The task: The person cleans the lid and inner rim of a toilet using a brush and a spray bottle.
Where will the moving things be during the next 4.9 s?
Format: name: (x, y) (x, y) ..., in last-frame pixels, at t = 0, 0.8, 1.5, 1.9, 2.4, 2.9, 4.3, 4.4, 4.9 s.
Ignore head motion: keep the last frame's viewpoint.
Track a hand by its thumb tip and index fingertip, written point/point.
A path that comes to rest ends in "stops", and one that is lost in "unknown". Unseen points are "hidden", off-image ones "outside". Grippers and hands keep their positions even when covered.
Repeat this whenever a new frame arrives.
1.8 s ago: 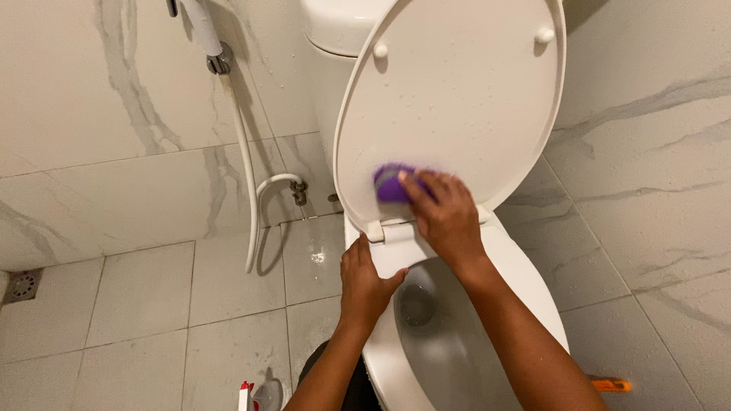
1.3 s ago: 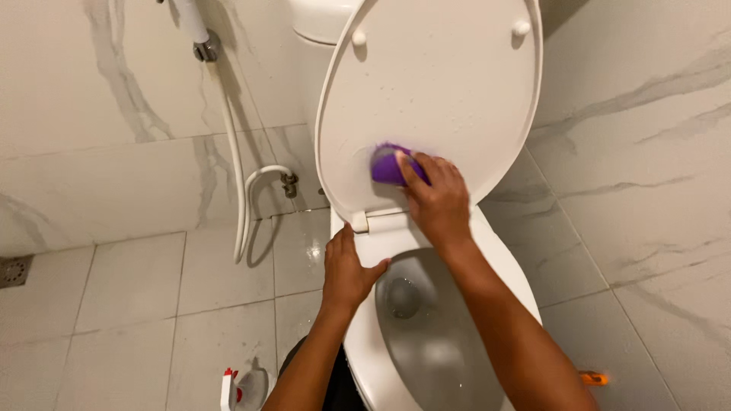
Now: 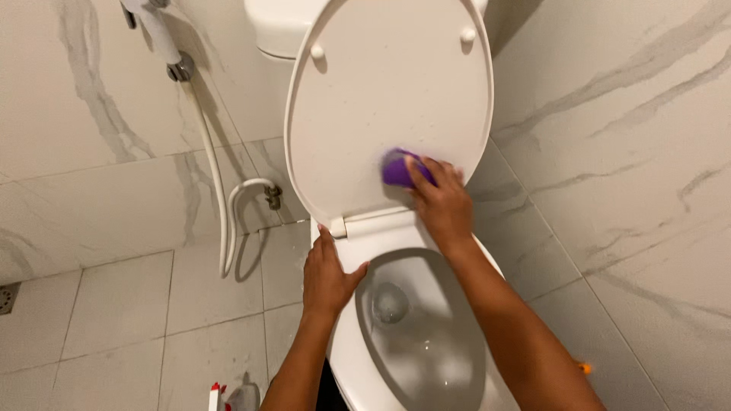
purple scrub brush: (410, 171) (416, 191) (418, 147) (445, 130) (420, 151) (390, 160) (307, 120) (304, 152) (304, 169)
left hand: (367, 265)/(321, 227) (368, 258)/(320, 227) (290, 160)/(289, 156) (289, 167)/(288, 162) (289, 172)/(287, 165) (292, 173)/(288, 165) (285, 167)/(292, 160) (285, 164)/(291, 159) (270, 179)/(284, 152)
right hand: (411, 191)/(405, 164) (416, 208)/(405, 190) (419, 172)/(422, 139) (433, 150)/(461, 116) (411, 172)/(433, 138) (381, 183)/(401, 146) (291, 146)/(324, 98) (296, 177)/(321, 136) (300, 193)/(317, 150)

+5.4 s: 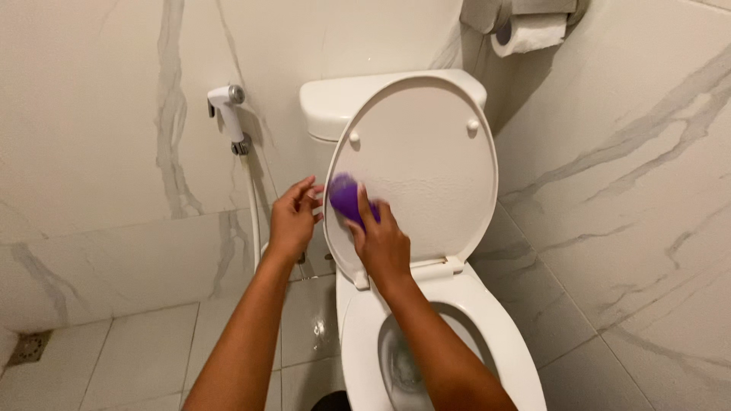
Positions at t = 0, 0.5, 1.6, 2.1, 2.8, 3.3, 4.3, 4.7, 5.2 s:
purple scrub brush: (351, 200) (378, 194) (450, 154) (479, 150) (480, 188) (473, 144) (454, 122) (442, 114) (394, 121)
left hand: (310, 194)/(315, 177) (326, 191)/(327, 184) (328, 200)/(325, 193) (328, 204)/(323, 195) (330, 206)/(324, 197) (331, 208)/(325, 200) (329, 199)/(327, 190) stops
right hand: (346, 223)/(360, 186) (373, 216)/(390, 180) (438, 171)/(468, 134) (463, 167)/(501, 132) (467, 202)/(499, 171) (459, 165)/(495, 131) (442, 147)/(470, 103) (428, 134)/(462, 92) (382, 141)/(414, 98)

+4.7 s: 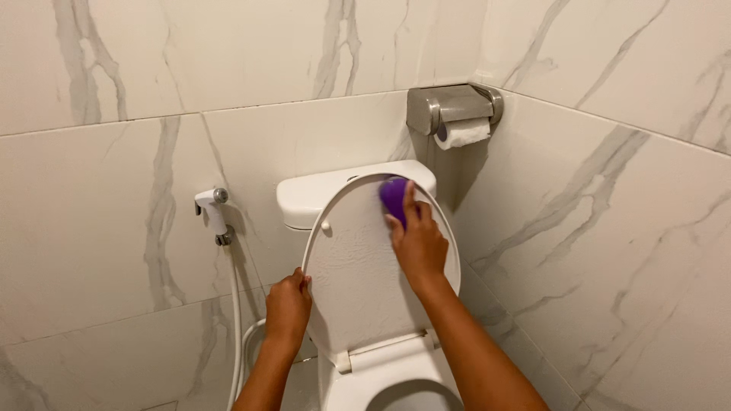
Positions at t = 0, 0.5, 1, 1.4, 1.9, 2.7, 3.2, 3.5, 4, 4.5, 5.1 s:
purple scrub brush: (397, 200) (357, 208) (364, 203) (340, 221) (329, 248) (346, 268) (351, 282) (342, 327) (346, 343) (361, 340) (395, 331)
left hand: (305, 278)/(304, 276) (306, 280)/(303, 272) (305, 280)/(304, 275) (297, 285)/(307, 279) (281, 281)/(300, 280) (260, 306)/(302, 308) (263, 322)/(307, 323) (259, 331)/(312, 331) (292, 369)/(327, 354) (308, 373)/(325, 357) (329, 373)/(329, 364)
right hand: (388, 216)/(412, 181) (348, 225)/(372, 189) (348, 219)/(383, 189) (324, 230)/(363, 204) (315, 266)/(345, 233) (347, 287)/(352, 251) (356, 301)/(352, 271) (346, 345)/(329, 324) (353, 359)/(332, 339) (366, 358)/(348, 341) (399, 347)/(385, 329)

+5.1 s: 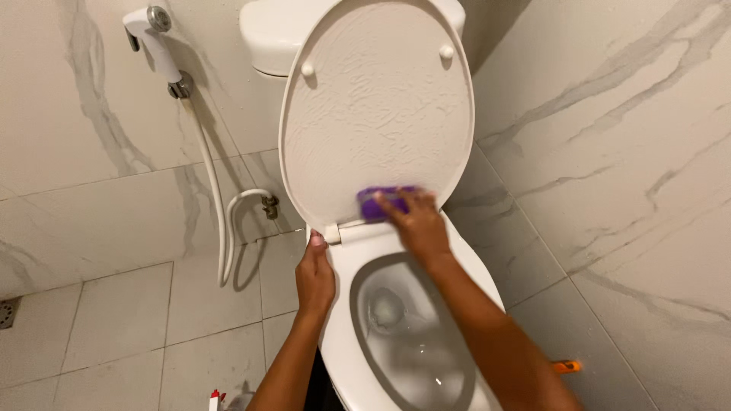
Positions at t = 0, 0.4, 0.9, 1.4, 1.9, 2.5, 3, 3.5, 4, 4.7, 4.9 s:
purple scrub brush: (387, 203) (419, 162) (441, 162) (450, 130) (450, 76) (440, 55) (424, 64) (396, 61) (378, 73) (313, 94) (323, 75)
left hand: (315, 240)/(316, 232) (279, 172)/(275, 165) (282, 133)/(278, 133) (282, 134)/(275, 134) (285, 140)/(282, 138) (285, 139)/(280, 134) (284, 141)/(283, 137) (286, 141)/(284, 136) (287, 145)/(284, 139) (282, 153)/(283, 141) (282, 152)/(282, 141)
right hand: (391, 219)/(377, 200) (406, 182)/(439, 149) (424, 179)/(461, 152) (434, 149)/(475, 115) (432, 99)/(478, 57) (422, 78)/(466, 33) (405, 83)/(453, 45) (378, 84)/(421, 40) (360, 96)/(403, 51) (299, 119)/(336, 69) (313, 102)/(342, 47)

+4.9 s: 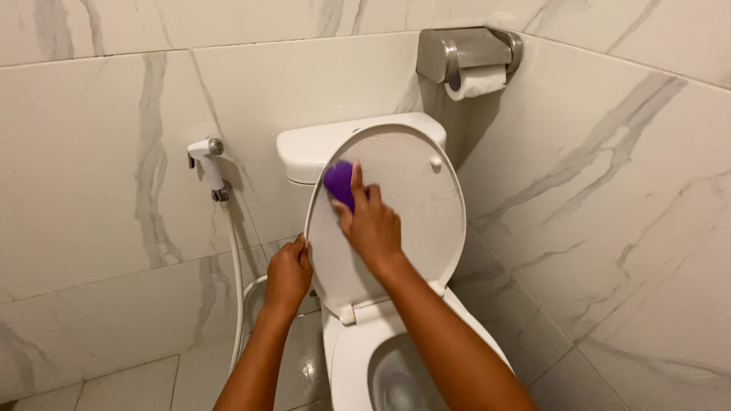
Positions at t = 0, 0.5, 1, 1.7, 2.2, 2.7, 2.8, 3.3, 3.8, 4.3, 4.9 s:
purple scrub brush: (344, 185) (369, 167) (370, 164) (400, 147) (430, 160) (447, 199) (427, 198) (402, 204) (385, 218) (357, 230) (352, 236)
left hand: (306, 244)/(305, 235) (306, 247)/(304, 237) (307, 250)/(305, 242) (304, 254)/(305, 257) (308, 252)/(309, 257) (311, 257)/(311, 259) (310, 256)/(309, 260) (313, 267)/(308, 254) (365, 337)/(315, 310) (365, 345)/(324, 314) (366, 349)/(332, 322)
right hand: (336, 205)/(358, 164) (359, 186)/(386, 147) (362, 187)/(383, 145) (396, 170)/(403, 123) (421, 179)/(445, 139) (430, 211)/(464, 184) (416, 215)/(443, 183) (392, 221)/(418, 184) (376, 236)/(400, 201) (353, 248)/(373, 212) (346, 256)/(362, 218)

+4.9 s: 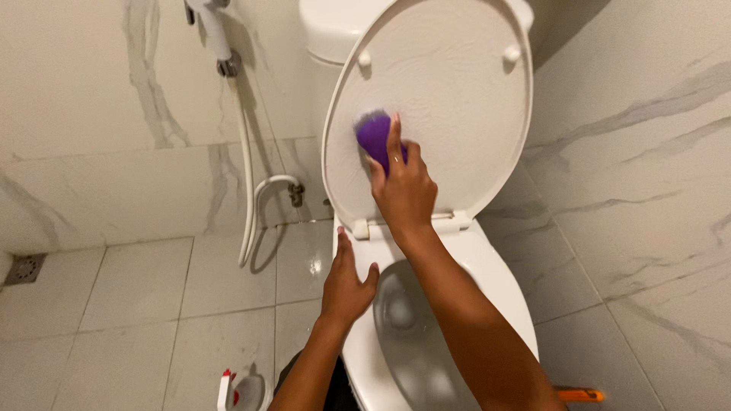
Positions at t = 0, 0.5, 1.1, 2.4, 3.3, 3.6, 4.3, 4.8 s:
purple scrub brush: (379, 140) (379, 138) (393, 160) (455, 158) (389, 175) (398, 178) (367, 212) (412, 212)
left hand: (375, 266)/(343, 233) (381, 267)/(345, 231) stops
right hand: (369, 163)/(395, 119) (371, 162)/(394, 120) (387, 186)/(406, 145) (440, 177)/(472, 143) (384, 198)/(399, 163) (394, 199)/(407, 161) (367, 226)/(355, 203) (410, 226)/(399, 208)

